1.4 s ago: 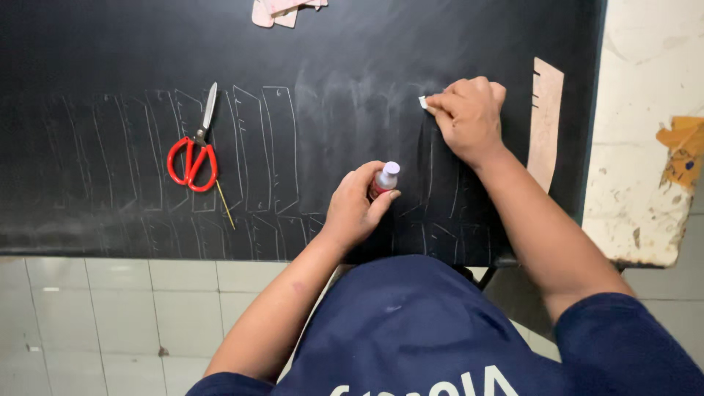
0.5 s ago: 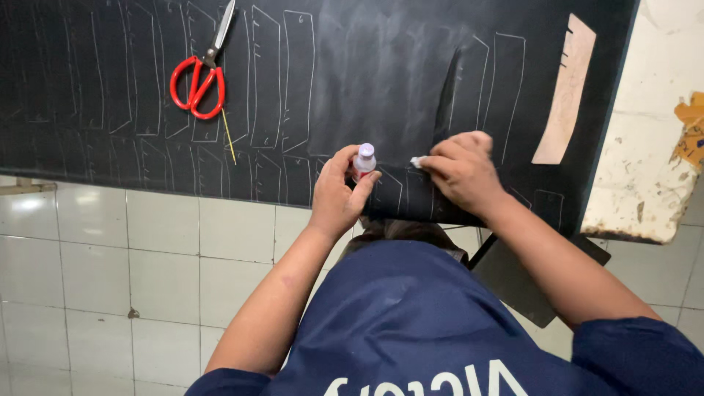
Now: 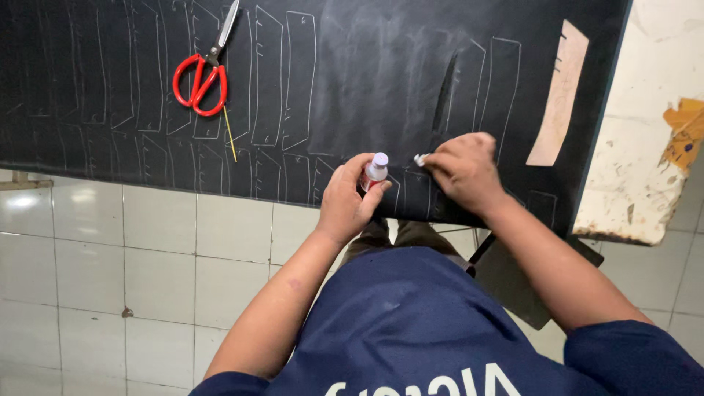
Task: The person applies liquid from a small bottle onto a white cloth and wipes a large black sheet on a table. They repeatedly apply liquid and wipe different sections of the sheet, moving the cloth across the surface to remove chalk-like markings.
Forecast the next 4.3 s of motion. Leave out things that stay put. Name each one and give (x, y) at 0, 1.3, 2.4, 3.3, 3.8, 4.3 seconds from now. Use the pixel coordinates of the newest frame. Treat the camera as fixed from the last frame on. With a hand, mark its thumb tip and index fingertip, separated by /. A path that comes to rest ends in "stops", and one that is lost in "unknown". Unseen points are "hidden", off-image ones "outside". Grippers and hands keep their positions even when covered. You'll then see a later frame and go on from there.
small bottle with red label: (374, 173) (468, 148) (430, 154) (438, 151) (442, 158) (466, 159)
small white cloth: (420, 160) (519, 36) (478, 78) (492, 47) (488, 94) (501, 130)
left hand: (387, 186)/(372, 158) (484, 159)/(461, 140) (445, 162)/(422, 145) (454, 161)/(437, 135) (456, 169)/(442, 147) (483, 166)/(457, 156)
right hand: (428, 165)/(425, 160) (526, 43)/(523, 41) (480, 80)/(480, 82) (497, 45)/(499, 44) (495, 108)/(491, 103) (508, 144)/(510, 138)

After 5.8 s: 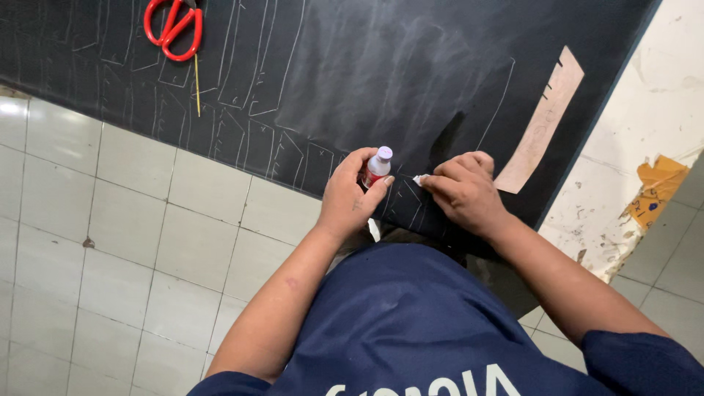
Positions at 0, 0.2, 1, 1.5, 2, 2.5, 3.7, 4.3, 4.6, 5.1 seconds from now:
small bottle with red label: (377, 167) (373, 167) (386, 166) (407, 165) (456, 181) (437, 166) (404, 139) (310, 105) (241, 62) (234, 31)
small white cloth: (420, 179) (414, 178) (437, 156) (468, 173) (525, 107) (465, 153) (509, 99) (409, 22) (364, 14) (315, 82)
left hand: (390, 178)/(377, 151) (384, 180)/(372, 153) (398, 180)/(386, 150) (418, 179)/(409, 149) (469, 197)/(452, 169) (444, 182)/(445, 149) (415, 152)/(409, 118) (320, 118)/(310, 82) (244, 72)/(235, 38) (238, 40)/outside
right hand: (433, 190)/(426, 181) (421, 185)/(415, 177) (445, 164)/(444, 161) (469, 189)/(466, 182) (533, 120)/(532, 117) (475, 165)/(469, 158) (510, 112)/(512, 109) (413, 14)/(417, 16) (366, 13)/(373, 23) (323, 86)/(318, 77)

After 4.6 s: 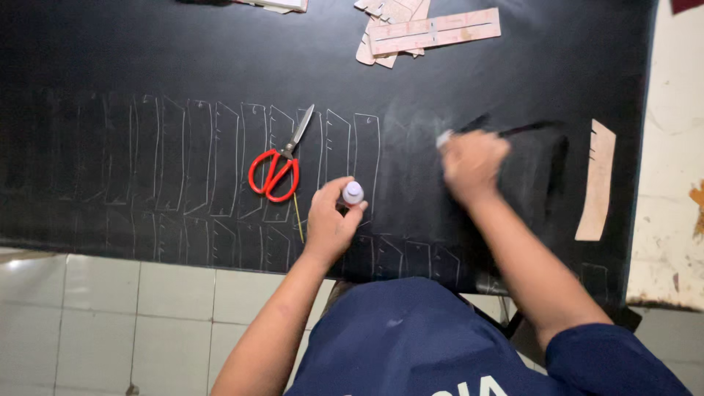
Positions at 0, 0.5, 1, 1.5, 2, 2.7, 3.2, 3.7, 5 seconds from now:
small bottle with red label: (351, 196) (341, 174) stops
small white cloth: (443, 140) (422, 199) (412, 218) (429, 238) (413, 233) (376, 231) (386, 204) (423, 138) (479, 130)
left hand: (362, 205)/(350, 181) (352, 182)/(340, 154) (359, 229)/(355, 213) (415, 239)/(418, 240) (407, 247)/(407, 231) (369, 234)/(376, 213) (302, 215)/(301, 206) (306, 217)/(305, 208) (308, 212)/(305, 206)
right hand: (445, 139)/(452, 144) (431, 200)/(425, 194) (416, 217)/(411, 209) (462, 224)/(460, 212) (424, 233)/(424, 228) (382, 246)/(379, 233) (398, 205)/(394, 204) (429, 142)/(431, 146) (479, 128)/(483, 141)

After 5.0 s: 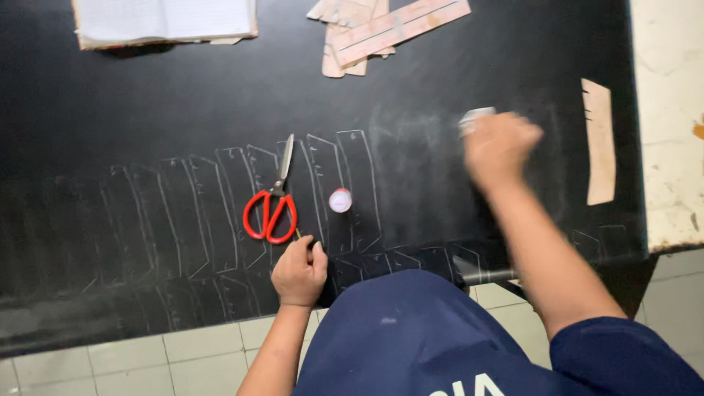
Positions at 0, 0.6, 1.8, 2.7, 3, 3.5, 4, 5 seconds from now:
small bottle with red label: (341, 200) (341, 200) (403, 218) (525, 185) (520, 201) (486, 223) (484, 225) (469, 234)
small white cloth: (474, 119) (487, 131) (535, 155) (574, 159) (543, 187) (522, 195) (510, 182) (494, 185)
left hand: (317, 244)/(312, 240) (319, 244)/(312, 239) (422, 225)/(404, 204) (553, 191)/(522, 213) (543, 213)/(515, 206) (514, 232)/(491, 206) (509, 231)/(487, 208) (492, 237)/(469, 214)
right hand: (474, 117)/(481, 128) (494, 142)/(498, 146) (537, 165)/(537, 168) (581, 166)/(583, 162) (549, 197)/(547, 190) (531, 198)/(527, 198) (528, 183)/(518, 186) (505, 171)/(505, 172)

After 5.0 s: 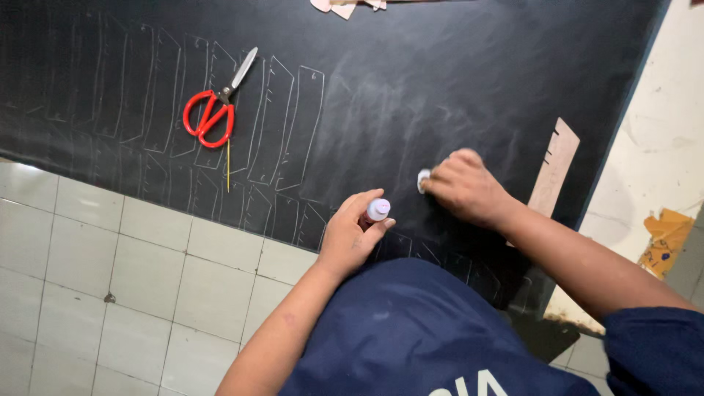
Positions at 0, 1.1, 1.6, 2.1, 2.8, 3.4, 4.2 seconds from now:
small bottle with red label: (374, 212) (422, 196) (390, 194) (398, 196) (398, 199) (376, 186) (351, 195)
small white cloth: (424, 180) (461, 161) (420, 179) (468, 137) (497, 60) (406, 176) (414, 129)
left hand: (390, 222)/(381, 193) (439, 207)/(415, 217) (405, 208)/(395, 189) (411, 212)/(401, 188) (411, 214)/(399, 202) (390, 197)/(380, 186) (366, 207)/(352, 189)
right hand: (440, 172)/(439, 171) (467, 170)/(466, 164) (437, 179)/(431, 178) (462, 160)/(461, 161) (500, 59)/(500, 59) (409, 197)/(408, 192) (415, 142)/(411, 145)

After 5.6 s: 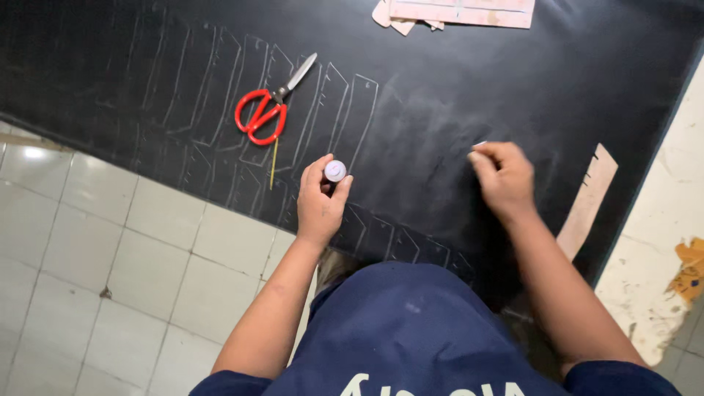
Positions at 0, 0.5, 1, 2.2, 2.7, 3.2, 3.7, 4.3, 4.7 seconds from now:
small bottle with red label: (333, 174) (319, 142) stops
small white cloth: (479, 146) (378, 70) (371, 73) (502, 238) (480, 255) (467, 247) (514, 252) (550, 206) (495, 176)
left hand: (348, 180)/(331, 158) (326, 154)/(320, 125) (321, 153)/(316, 125) (328, 159)/(322, 133) (332, 158)/(323, 134) stops
right hand: (474, 152)/(477, 146) (371, 61)/(376, 58) (363, 64)/(368, 66) (506, 234)/(502, 246) (483, 260)/(485, 259) (462, 253)/(464, 250) (507, 251)/(506, 254) (539, 197)/(535, 207) (482, 182)/(489, 175)

